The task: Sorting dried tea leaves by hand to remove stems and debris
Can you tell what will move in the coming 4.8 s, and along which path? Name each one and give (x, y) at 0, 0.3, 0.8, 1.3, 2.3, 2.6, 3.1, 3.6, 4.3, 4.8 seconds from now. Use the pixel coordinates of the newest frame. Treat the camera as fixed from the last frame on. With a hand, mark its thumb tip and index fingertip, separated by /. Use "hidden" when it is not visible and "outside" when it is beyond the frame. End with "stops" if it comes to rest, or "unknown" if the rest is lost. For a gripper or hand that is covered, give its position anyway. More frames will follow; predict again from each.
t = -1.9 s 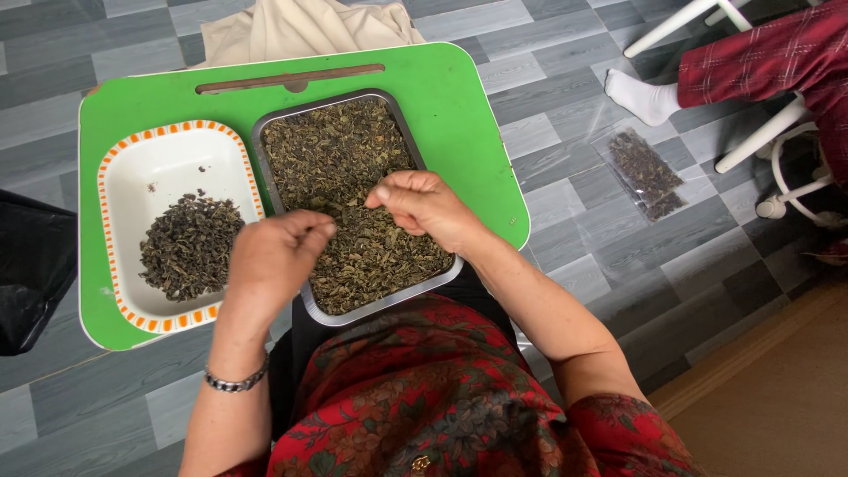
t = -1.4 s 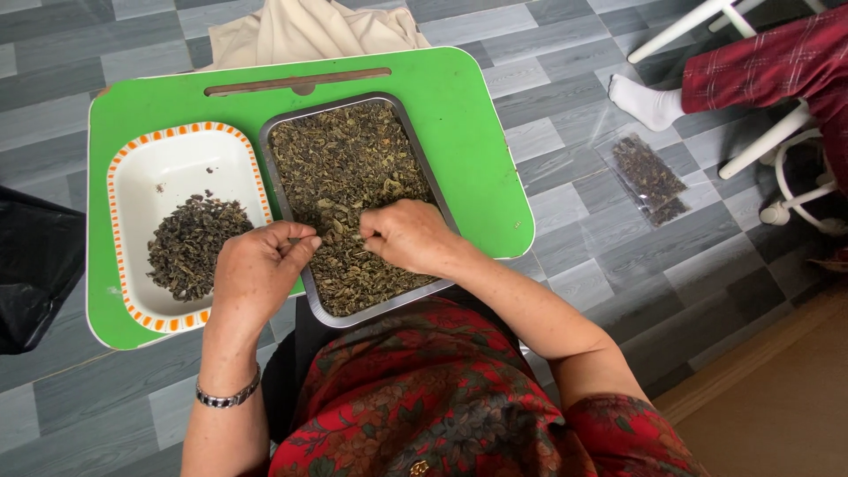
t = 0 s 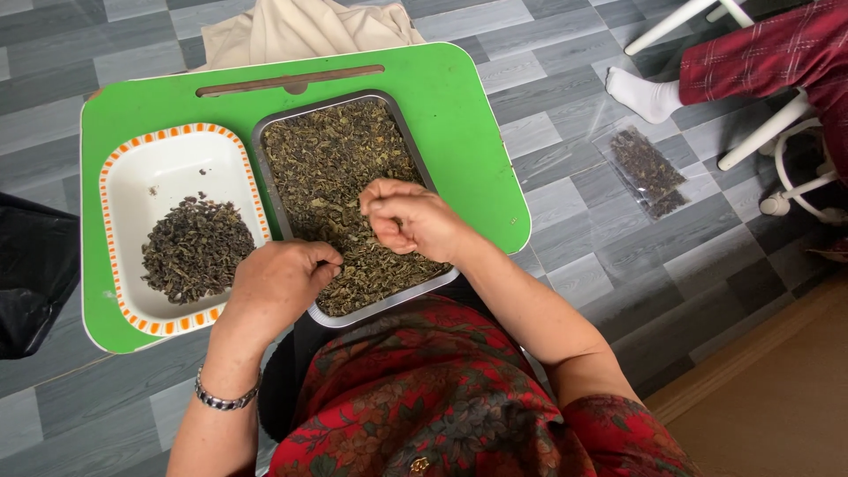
left hand: (329, 269)/(339, 264) (331, 269)/(341, 268) (335, 265)/(339, 267) (332, 245)/(342, 244) (350, 237)/(347, 230) (310, 231)/(314, 226) (192, 230)/(193, 228) (159, 216)/(168, 230) (304, 258)/(308, 257) (345, 259)/(351, 247)
right hand: (372, 205)/(363, 209) (391, 208)/(370, 204) (391, 205)/(374, 209) (378, 222)/(370, 227) (350, 223)/(352, 241) (311, 218)/(318, 239) (180, 196)/(200, 233) (134, 204)/(150, 184) (337, 221)/(333, 223) (372, 233)/(370, 233)

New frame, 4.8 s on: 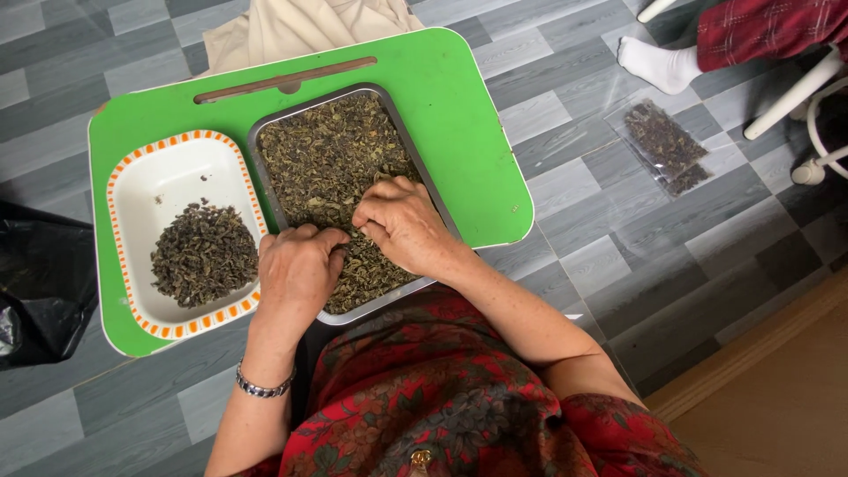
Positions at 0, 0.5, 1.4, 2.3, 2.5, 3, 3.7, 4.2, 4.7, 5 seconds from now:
left hand: (339, 255)/(345, 242) (340, 254)/(342, 244) (317, 236)/(310, 228) (352, 248)/(353, 242) (351, 246)/(352, 237) (334, 234)/(344, 233) (308, 241)/(312, 229) (304, 237)/(307, 228) (311, 241)/(315, 233) (326, 266)/(326, 255)
right hand: (364, 228)/(361, 228) (369, 231)/(366, 232) (354, 242)/(349, 239) (371, 209)/(377, 225) (373, 204)/(375, 222) (380, 192)/(367, 200) (359, 251)/(351, 255) (360, 240)/(345, 232) (358, 274)/(359, 281) (357, 239)/(354, 249)

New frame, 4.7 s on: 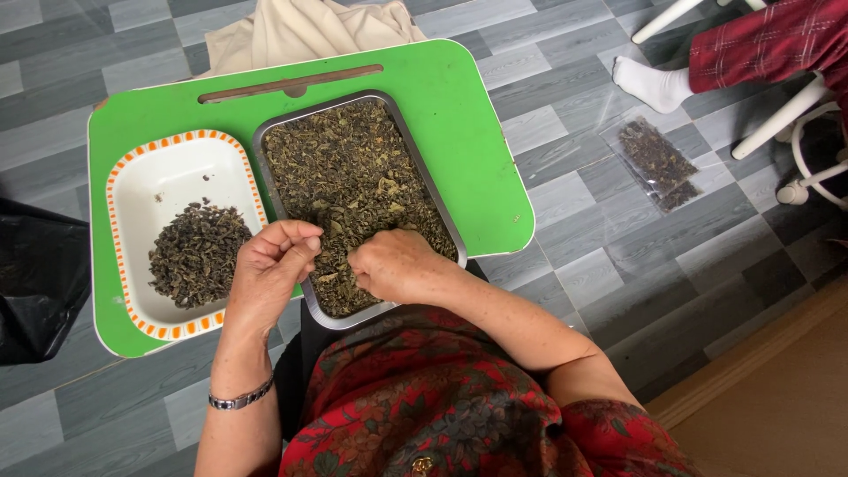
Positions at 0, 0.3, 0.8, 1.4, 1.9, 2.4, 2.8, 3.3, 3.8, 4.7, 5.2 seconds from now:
left hand: (316, 241)/(320, 233) (330, 266)/(330, 256) (342, 266)/(337, 255) (320, 267)/(326, 260) (330, 280)/(336, 261) (343, 279)/(352, 265) (306, 238)/(319, 238) (293, 255)/(304, 244) (339, 295)/(341, 280) (330, 264)/(337, 263) (336, 259)/(344, 266)
right hand: (361, 276)/(362, 283) (362, 241)/(358, 250) (383, 206)/(382, 204) (390, 211)/(376, 210) (388, 214)/(371, 218) (385, 221)/(369, 225) (370, 253)/(358, 259) (359, 272)/(347, 277) (369, 226)/(362, 240) (354, 260)/(347, 259) (343, 253)/(337, 252)

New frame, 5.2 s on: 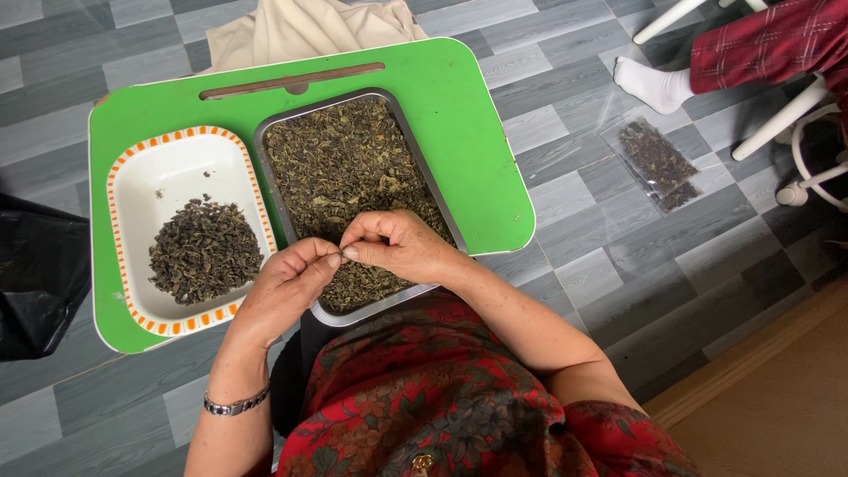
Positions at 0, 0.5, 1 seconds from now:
left hand: (337, 256)/(346, 263) (329, 248)/(340, 245) (306, 246)/(315, 241)

